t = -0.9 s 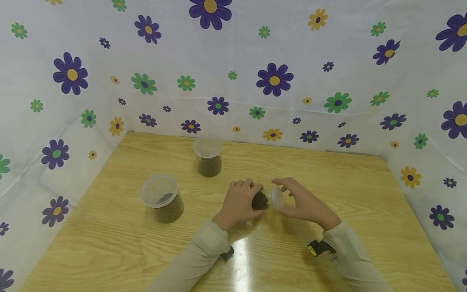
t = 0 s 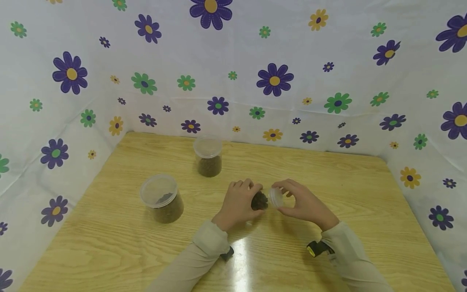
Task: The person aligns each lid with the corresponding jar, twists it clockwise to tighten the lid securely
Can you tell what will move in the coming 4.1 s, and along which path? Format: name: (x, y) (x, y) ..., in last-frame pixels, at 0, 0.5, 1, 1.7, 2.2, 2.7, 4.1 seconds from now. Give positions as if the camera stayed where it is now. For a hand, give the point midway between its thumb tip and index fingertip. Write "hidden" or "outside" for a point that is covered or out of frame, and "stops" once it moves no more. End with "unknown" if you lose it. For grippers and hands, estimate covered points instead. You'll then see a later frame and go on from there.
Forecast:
small clear jar with dark contents: (258, 201) (258, 201) (258, 200) (259, 201) (258, 201) (258, 200) (294, 172)
small clear plastic lid: (277, 197) (275, 196) (275, 196) (276, 196) (276, 196) (275, 195) (301, 161)
left hand: (254, 196) (253, 196) (254, 196) (255, 197) (255, 196) (255, 195) (284, 166)
right hand: (265, 194) (264, 193) (264, 192) (264, 193) (264, 193) (264, 190) (293, 162)

